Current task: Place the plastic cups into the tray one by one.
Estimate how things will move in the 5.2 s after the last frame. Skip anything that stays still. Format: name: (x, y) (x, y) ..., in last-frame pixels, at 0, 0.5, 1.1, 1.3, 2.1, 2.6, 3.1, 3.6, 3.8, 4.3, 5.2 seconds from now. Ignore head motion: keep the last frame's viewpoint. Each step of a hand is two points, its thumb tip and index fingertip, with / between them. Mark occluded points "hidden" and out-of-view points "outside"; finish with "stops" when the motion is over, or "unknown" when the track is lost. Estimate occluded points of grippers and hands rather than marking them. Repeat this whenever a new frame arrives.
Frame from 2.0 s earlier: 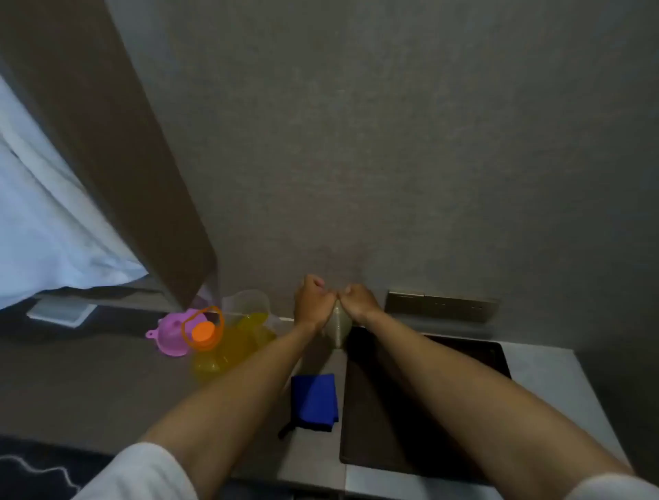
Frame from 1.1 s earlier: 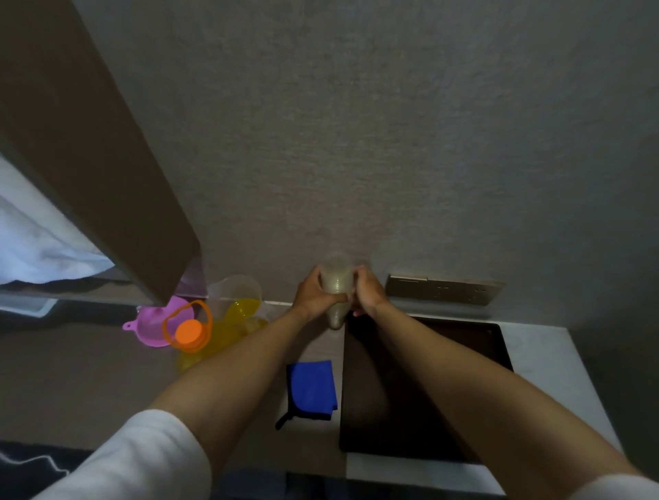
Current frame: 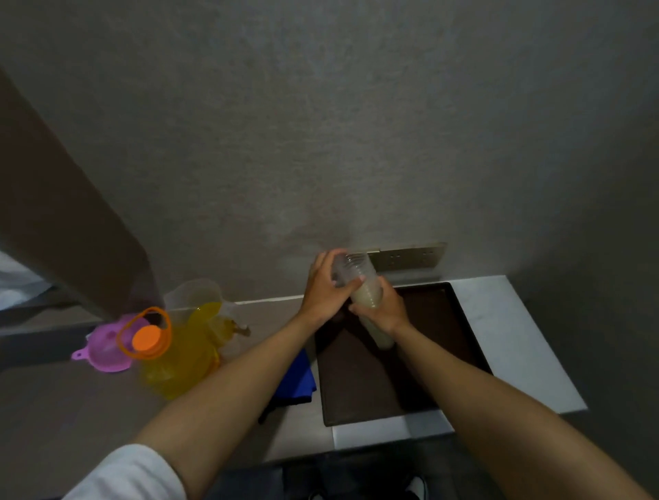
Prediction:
stack of clear plastic cups: (368, 299) (389, 291) (384, 298) (387, 299) (390, 297) (385, 297) (389, 294) (394, 298) (396, 301) (398, 308) (396, 313)
clear plastic cup: hidden hidden (362, 277) (349, 279) (336, 299) (334, 298) hidden hidden hidden hidden hidden
left hand: (362, 277)/(349, 251) (373, 278)/(374, 277) (353, 268)/(353, 269) (335, 274)/(336, 277) (337, 304)/(332, 306) (339, 305)/(336, 304) (376, 282)/(373, 274) (377, 291)/(379, 290) (377, 293)/(378, 292) (380, 297)/(383, 297) (385, 293)/(383, 291)
right hand: (349, 310)/(365, 288) (377, 314)/(386, 283) (382, 323)/(386, 289) (384, 321)/(390, 288) (383, 319)/(394, 290) (378, 318)/(389, 289) (380, 320)/(388, 289) (387, 322)/(396, 292) (389, 325)/(397, 294) (393, 333)/(401, 305) (393, 339)/(402, 312)

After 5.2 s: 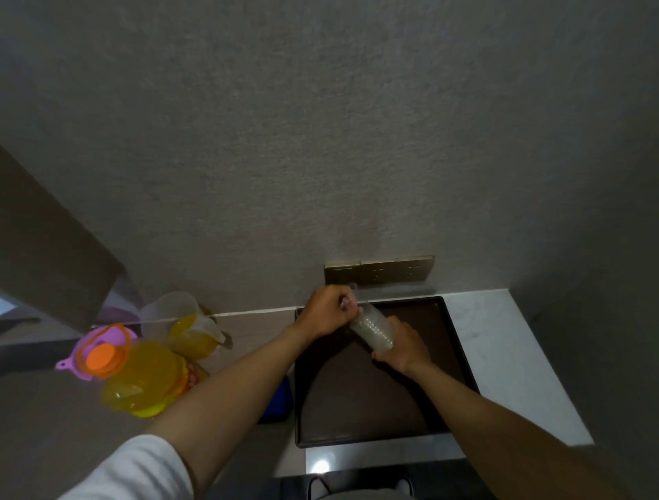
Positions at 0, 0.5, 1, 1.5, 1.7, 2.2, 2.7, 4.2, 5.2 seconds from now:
stack of clear plastic cups: (376, 331) (394, 327) (390, 322) (386, 318) (389, 317) (393, 316) (398, 321) (414, 315) (412, 320)
clear plastic cup: (355, 304) (347, 293) (342, 317) (346, 315) hidden hidden hidden (338, 315) (338, 315)
clear plastic cup: hidden hidden hidden hidden hidden hidden (376, 292) (376, 310) hidden
left hand: (359, 310)/(356, 309) (351, 300)/(348, 303) (341, 317)/(342, 308) (355, 325)/(350, 305) (366, 311)/(362, 305) (376, 296)/(379, 290) (376, 296)/(378, 296) (375, 314)/(372, 318) (398, 308)/(401, 307)
right hand: (370, 359)/(382, 330) (385, 352)/(403, 328) (381, 345)/(398, 322) (378, 338)/(393, 314) (375, 330)/(389, 308) (375, 330)/(390, 305) (386, 345)/(403, 318) (400, 330)/(419, 309) (400, 342)/(416, 318)

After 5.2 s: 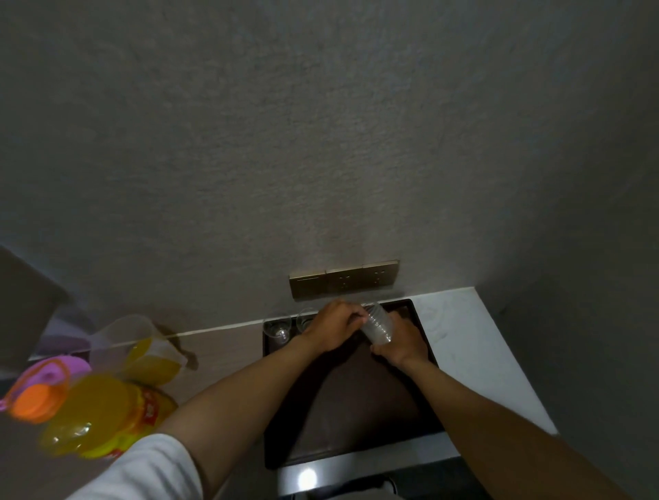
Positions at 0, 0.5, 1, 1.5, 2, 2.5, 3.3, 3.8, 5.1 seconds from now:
stack of clear plastic cups: (379, 327) (378, 332) (379, 335) (397, 337) (411, 329) (408, 324) (402, 320) (389, 329) (435, 313)
clear plastic cup: hidden hidden (367, 321) (364, 297) (370, 311) (375, 312) hidden hidden hidden
left hand: (364, 316)/(367, 315) (366, 326)/(367, 327) (366, 335)/(359, 330) (354, 294)/(357, 298) (368, 318)/(366, 323) (369, 320)/(365, 323) (394, 304)/(395, 298) (379, 321)/(380, 324) (399, 305)/(400, 305)
right hand: (368, 350)/(384, 323) (366, 358)/(382, 329) (367, 364)/(381, 331) (380, 349)/(401, 327) (391, 338)/(415, 324) (391, 331)/(412, 318) (382, 335)/(402, 316) (375, 348)/(392, 321) (426, 332)/(443, 309)

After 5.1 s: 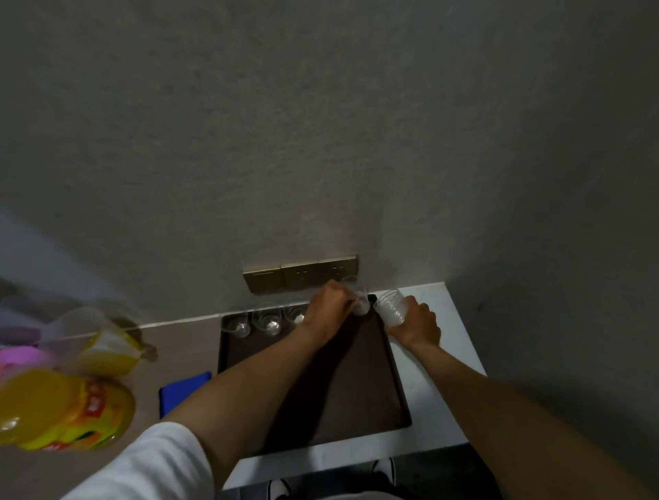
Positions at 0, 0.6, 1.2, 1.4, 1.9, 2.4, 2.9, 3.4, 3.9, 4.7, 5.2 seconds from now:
stack of clear plastic cups: (393, 310) (391, 306) (389, 305) (385, 307) (365, 318) (340, 325) (314, 352) (310, 352) (290, 348) (287, 342) (286, 342)
clear plastic cup: hidden hidden hidden hidden hidden hidden (290, 341) (248, 351) (234, 345) (241, 350) (235, 350)
left hand: (353, 302)/(355, 302) (360, 314)/(356, 313) (353, 312)/(352, 291) (351, 311)/(355, 289) (352, 317)/(355, 315) (329, 326)/(332, 327) (289, 343)/(289, 338) (244, 345)/(241, 351) (240, 353)/(239, 353) (253, 368)/(245, 350) (272, 342)/(275, 339)
right hand: (382, 329)/(403, 306) (383, 327)/(398, 303) (379, 323)/(395, 297) (375, 324)/(391, 298) (352, 339)/(369, 307) (330, 351)/(343, 318) (300, 375)/(314, 338) (295, 376)/(311, 341) (276, 373)/(291, 332) (276, 365)/(292, 326) (276, 366)/(288, 329)

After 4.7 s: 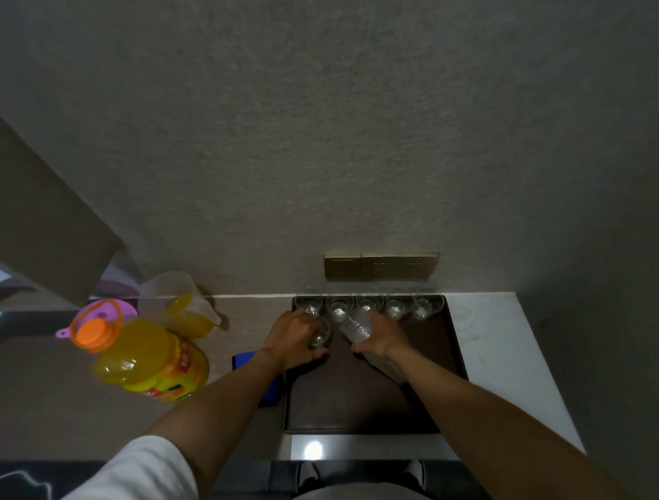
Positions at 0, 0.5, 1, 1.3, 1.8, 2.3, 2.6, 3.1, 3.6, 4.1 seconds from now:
stack of clear plastic cups: (359, 330) (362, 330) (368, 335) (370, 338) (372, 341) (377, 339) (391, 337) (395, 334) stops
clear plastic cup: hidden hidden hidden hidden hidden (361, 320) (359, 323) (349, 332) (351, 333) hidden
left hand: (328, 350)/(319, 332) (352, 328)/(352, 326) (359, 336)/(362, 334) (361, 343)/(362, 337) (363, 347)/(362, 342) (355, 312)/(350, 315) (359, 329)/(349, 333) (355, 342)/(347, 341) (362, 347)/(354, 334) (389, 326)/(388, 317)
right hand: (350, 351)/(363, 315) (351, 352)/(360, 317) (359, 360)/(364, 321) (361, 362)/(365, 328) (361, 363)/(369, 328) (363, 360)/(374, 335) (374, 358)/(385, 327) (379, 348)/(394, 322) (378, 349)/(393, 322) (376, 346)/(385, 321)

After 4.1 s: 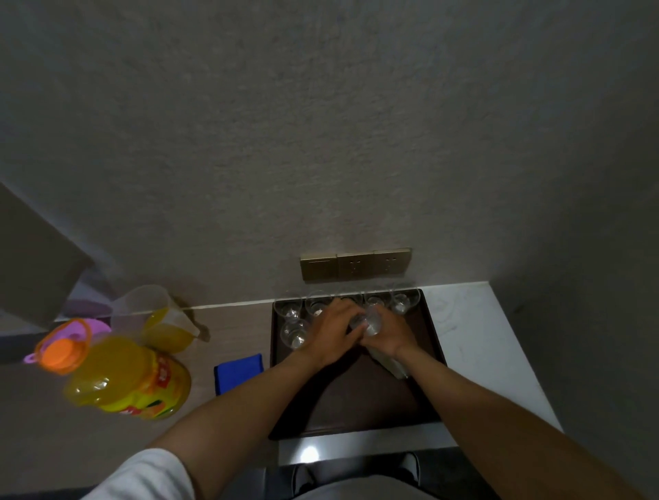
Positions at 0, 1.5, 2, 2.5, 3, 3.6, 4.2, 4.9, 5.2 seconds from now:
stack of clear plastic cups: (372, 326) (396, 333) (390, 330) (389, 328) (393, 327) (395, 325) (398, 323) (431, 313) (433, 318)
left hand: (366, 322)/(366, 314) (364, 328)/(358, 333) (361, 343)/(355, 347) (360, 341)/(355, 340) (382, 329)/(380, 319) (387, 325)/(389, 329) (388, 328)/(393, 325) (393, 303)/(389, 309) (401, 331)/(396, 335)
right hand: (356, 343)/(364, 318) (379, 347)/(401, 320) (373, 344)/(392, 318) (372, 343)/(391, 320) (372, 332)/(387, 321) (376, 337)/(388, 321) (378, 341)/(389, 316) (415, 323)/(437, 301) (417, 328)/(438, 306)

